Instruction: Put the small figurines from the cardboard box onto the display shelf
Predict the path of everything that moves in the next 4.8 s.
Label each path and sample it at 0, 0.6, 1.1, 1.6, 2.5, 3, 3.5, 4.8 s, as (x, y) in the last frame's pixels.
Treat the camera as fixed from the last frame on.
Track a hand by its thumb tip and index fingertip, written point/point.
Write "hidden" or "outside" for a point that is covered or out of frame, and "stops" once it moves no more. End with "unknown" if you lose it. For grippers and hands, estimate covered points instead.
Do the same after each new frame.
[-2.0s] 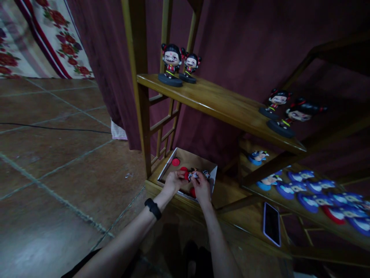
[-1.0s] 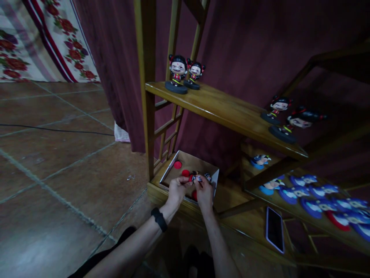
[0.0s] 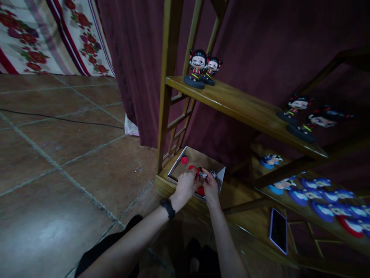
white-haired figurine on a red base: (201, 175) (208, 186) (199, 187) (199, 186) (193, 181) (190, 179) (188, 179) (204, 182)
left hand: (198, 178)/(198, 175) (199, 189)/(207, 178) (195, 189)/(196, 184) (197, 185)/(195, 184) (191, 182)/(191, 179) (189, 180)/(189, 177) (188, 182)/(187, 177) (195, 189)/(202, 178)
right hand: (201, 177)/(202, 169) (203, 184)/(205, 176) (198, 193)/(201, 183) (202, 189)/(199, 186) (196, 184)/(196, 180) (192, 183)/(191, 178) (191, 184)/(190, 182) (200, 184)/(203, 180)

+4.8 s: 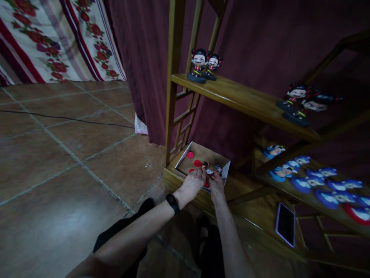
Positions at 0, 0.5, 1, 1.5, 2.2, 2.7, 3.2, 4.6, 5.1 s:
left hand: (200, 179)/(207, 169) (202, 179)/(208, 170) (203, 180)/(208, 171) (206, 176)/(208, 172) (202, 171)/(202, 170) stops

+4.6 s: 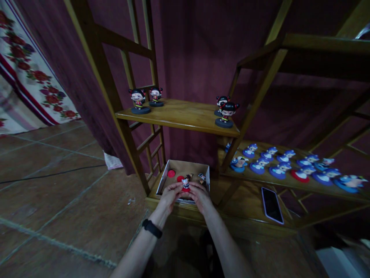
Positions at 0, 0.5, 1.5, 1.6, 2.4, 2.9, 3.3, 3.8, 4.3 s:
right hand: (189, 186)/(188, 184) (188, 185)/(188, 181) (188, 187)/(189, 180) (189, 186)/(189, 179) (194, 181)/(193, 176) (194, 182)/(194, 179) stops

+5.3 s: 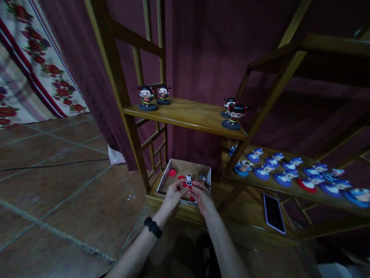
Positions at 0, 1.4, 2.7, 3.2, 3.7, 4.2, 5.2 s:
white-haired figurine on a red base: (188, 182) (182, 146) (208, 103) stops
left hand: (190, 188)/(188, 181) (196, 160)/(188, 142) (217, 113)/(212, 101) (239, 103)/(242, 91) unknown
right hand: (192, 187)/(193, 184) (195, 188)/(193, 185) (204, 186)/(203, 185) (200, 185)/(200, 185) (200, 185)/(198, 184) (199, 186)/(198, 185) (195, 188)/(194, 188)

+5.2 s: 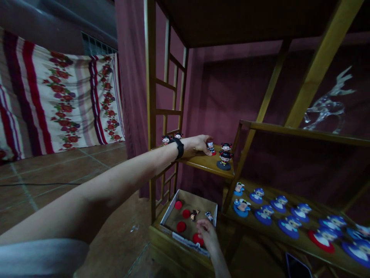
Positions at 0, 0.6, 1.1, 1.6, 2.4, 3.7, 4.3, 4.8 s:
red round base: (179, 205) (179, 205) (179, 205) (179, 205) (178, 204) (166, 211) (169, 210) (169, 207)
left hand: (213, 157)/(216, 140) (214, 158)/(215, 140) (204, 150)/(204, 135) (178, 211)/(177, 207) (162, 207)/(162, 201) (167, 213)/(166, 208) (166, 209)/(167, 207) (166, 206)/(167, 204)

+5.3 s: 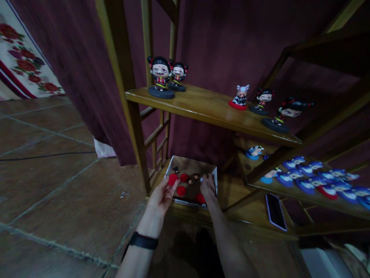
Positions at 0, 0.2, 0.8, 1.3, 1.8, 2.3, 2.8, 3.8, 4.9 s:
red round base: (173, 180) (171, 178) (174, 181) (173, 183) (173, 184) (172, 185) (171, 187) (180, 192) (178, 194)
small white-haired figurine in a black and white dress: (203, 178) (199, 176) (187, 180) (186, 180) (185, 181) (185, 181) (180, 185) (181, 185) (176, 184)
left hand: (169, 179)/(170, 175) (176, 183)/(173, 173) (183, 185)/(178, 174) (185, 187)/(186, 179) (184, 183)/(182, 182) (182, 184)/(180, 182) (180, 183)/(180, 184) (180, 185)/(179, 182) (175, 186)/(174, 183)
right hand: (204, 182)/(201, 178) (200, 176)/(200, 174) (187, 182)/(187, 178) (188, 181)/(186, 177) (188, 183)/(186, 178) (188, 183)/(185, 178) (184, 186)/(179, 180) (185, 187)/(182, 182) (182, 184)/(180, 181)

